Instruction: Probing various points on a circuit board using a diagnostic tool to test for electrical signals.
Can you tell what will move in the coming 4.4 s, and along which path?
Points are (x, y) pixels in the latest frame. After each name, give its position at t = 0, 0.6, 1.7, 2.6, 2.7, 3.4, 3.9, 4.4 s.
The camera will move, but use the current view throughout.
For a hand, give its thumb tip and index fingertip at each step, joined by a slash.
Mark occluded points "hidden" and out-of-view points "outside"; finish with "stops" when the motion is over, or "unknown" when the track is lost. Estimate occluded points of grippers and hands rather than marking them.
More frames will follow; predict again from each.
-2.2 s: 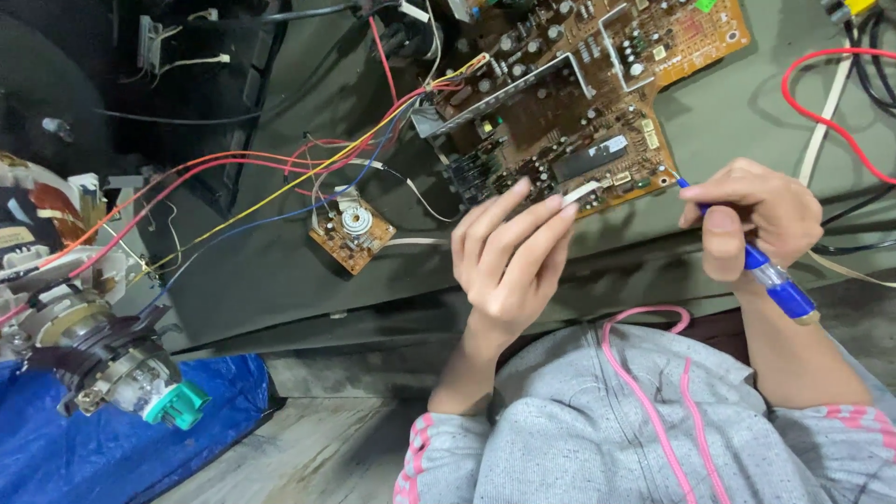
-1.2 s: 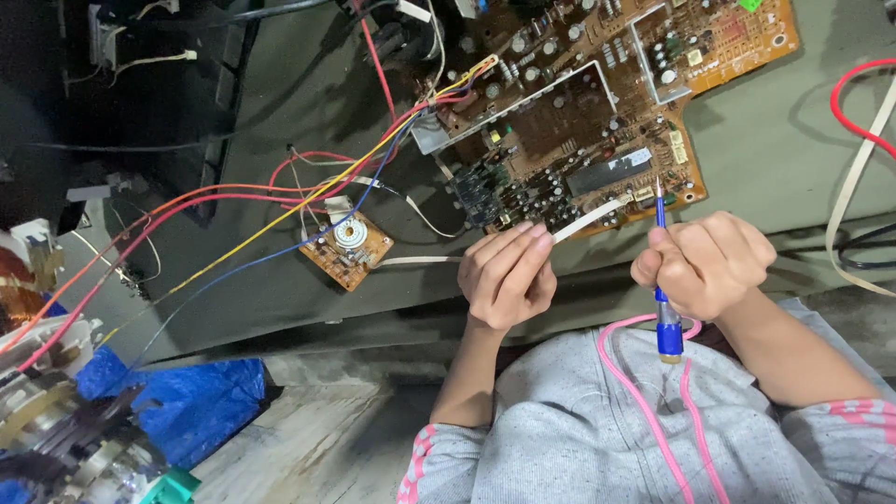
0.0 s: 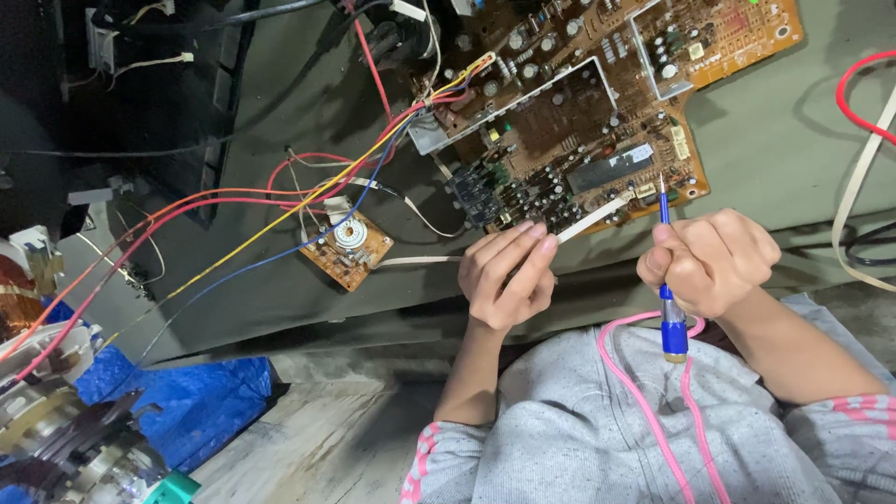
blue tester screwdriver: (668, 277) (668, 276) (675, 279) (780, 260) (783, 260) (780, 250) (759, 230) (753, 227)
left hand: (534, 247)/(551, 239) (534, 247)/(551, 239) (533, 247)/(551, 239) (537, 256)/(541, 247) (535, 259)/(542, 250) (549, 253)/(540, 258) (544, 244)/(539, 248) (540, 243)/(536, 246)
right hand: (664, 224)/(679, 256) (664, 222)/(680, 260) (675, 227)/(684, 251) (765, 198)/(746, 231) (749, 200)/(751, 228) (767, 177)/(772, 230) (734, 159)/(749, 219) (730, 155)/(740, 210)

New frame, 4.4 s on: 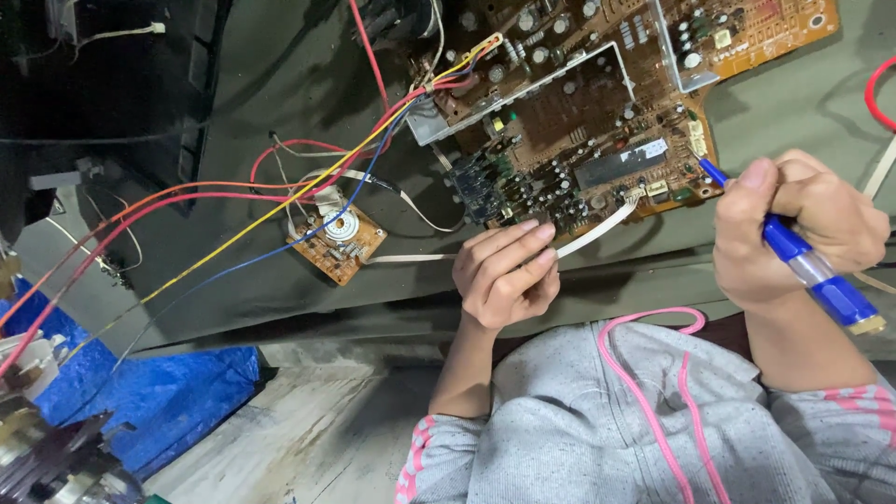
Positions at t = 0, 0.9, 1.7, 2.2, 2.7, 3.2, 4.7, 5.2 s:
blue tester screwdriver: (781, 239) (781, 234) (786, 241) (785, 239) (783, 237) (791, 235) (819, 228) (808, 234)
left hand: (551, 248)/(549, 253) (556, 249)/(552, 252) (553, 247)/(552, 251) (551, 244)/(554, 251) (552, 245)/(556, 250) (552, 245)/(555, 250) (553, 246)/(556, 250) (567, 242)/(579, 227)
right hand: (761, 161)/(768, 221) (752, 159)/(764, 219) (768, 162)/(777, 225) (765, 160)/(776, 225) (756, 157)/(769, 227) (751, 157)/(775, 227) (792, 161)/(797, 208) (775, 164)/(786, 220)

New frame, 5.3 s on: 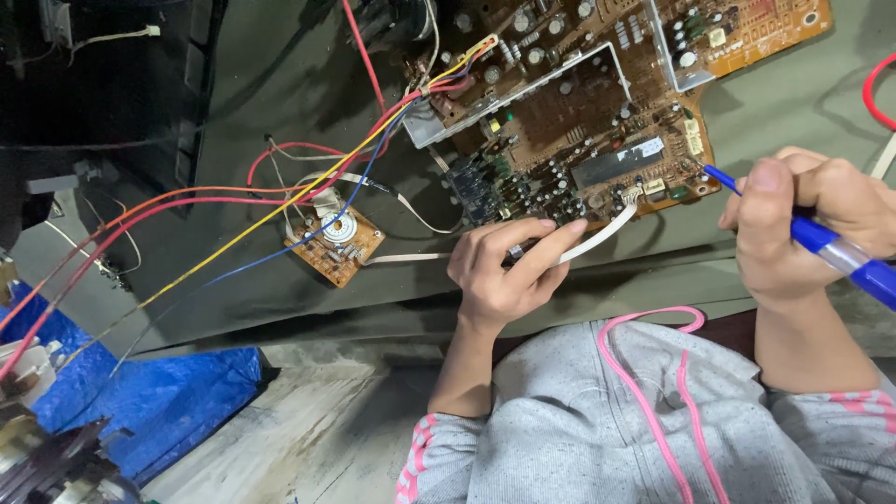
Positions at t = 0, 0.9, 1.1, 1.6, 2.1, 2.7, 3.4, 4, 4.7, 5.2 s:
blue tester screwdriver: (802, 231) (810, 247) (809, 245) (806, 245) (813, 240) (826, 218) (830, 215) (795, 231) (858, 221) (762, 280)
left hand: (558, 240)/(576, 225) (556, 244)/(575, 233) (596, 283)/(576, 230) (581, 271)/(581, 237) (582, 271)/(580, 244) (574, 263)/(572, 238) (575, 264)/(572, 241) (576, 264)/(573, 244) (572, 261)/(557, 263) (562, 265)/(525, 293)
right hand: (762, 166)/(784, 224) (765, 180)/(750, 201) (772, 175)/(770, 216) (752, 187)/(754, 219) (755, 174)/(757, 221) (806, 135)/(746, 177) (817, 132)/(744, 174) (781, 156)/(738, 187) (873, 162)/(812, 170) (709, 220)/(764, 225)

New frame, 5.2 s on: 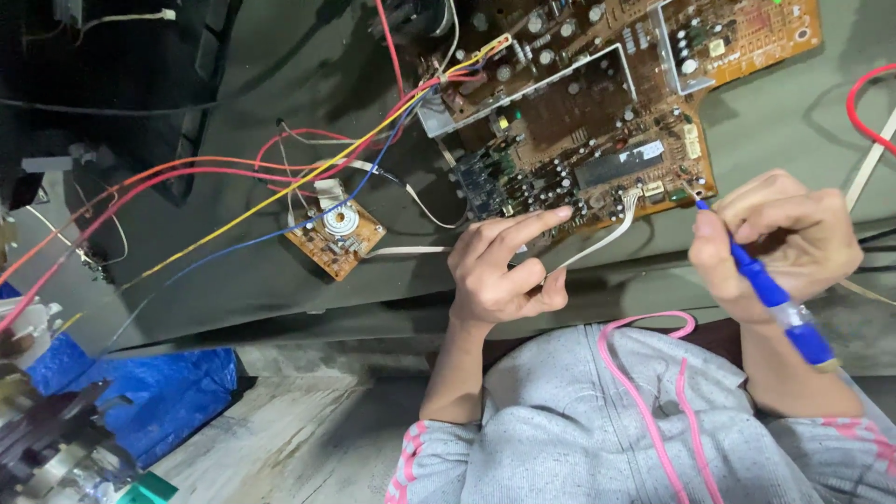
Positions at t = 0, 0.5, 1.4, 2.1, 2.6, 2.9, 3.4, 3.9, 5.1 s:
blue tester screwdriver: (757, 277) (704, 294) (725, 276) (808, 217) (789, 221) (784, 221) (789, 225) (786, 222) (775, 226)
right hand: (707, 219)/(760, 224) (665, 229)/(700, 252) (670, 218)/(711, 234) (788, 163)/(805, 194) (748, 154)/(759, 220) (736, 158)/(759, 212) (723, 203)/(751, 202) (718, 191)/(752, 212) (706, 191)/(742, 218)

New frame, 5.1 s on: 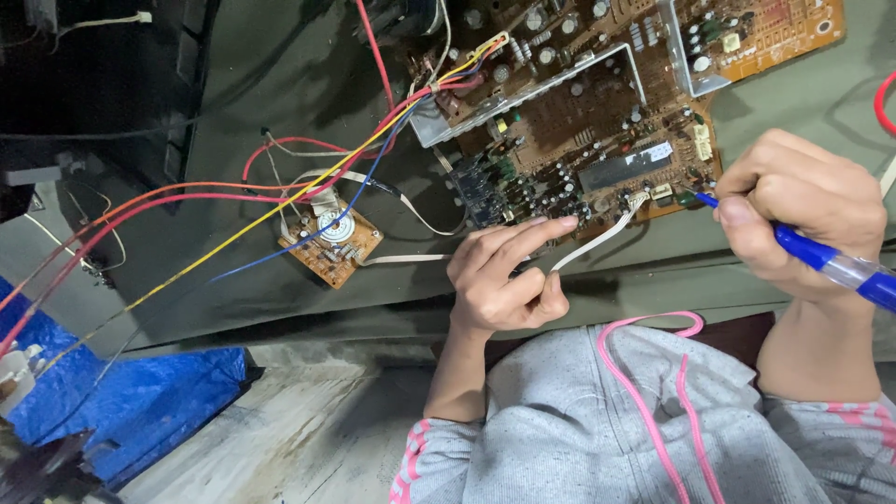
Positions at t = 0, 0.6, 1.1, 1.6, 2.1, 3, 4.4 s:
blue tester screwdriver: (792, 244) (812, 236) (794, 258) (722, 318) (701, 309) (702, 308) (712, 302)
right hand: (718, 204)/(756, 233) (754, 195)/(758, 220) (742, 216)/(787, 208) (702, 252)/(722, 292) (685, 238)/(712, 290) (715, 228)/(711, 282) (722, 222)/(718, 276)

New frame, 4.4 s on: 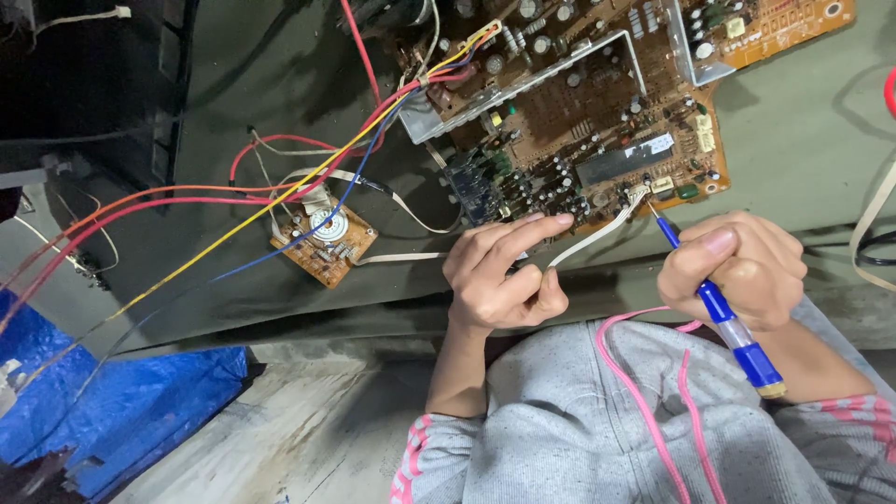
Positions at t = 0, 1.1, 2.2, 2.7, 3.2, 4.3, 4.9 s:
right hand: (723, 218)/(719, 274) (700, 234)/(713, 281) (707, 227)/(711, 280) (711, 235)/(720, 285) (701, 231)/(715, 277) (702, 235)/(719, 287) (712, 232)/(716, 286)

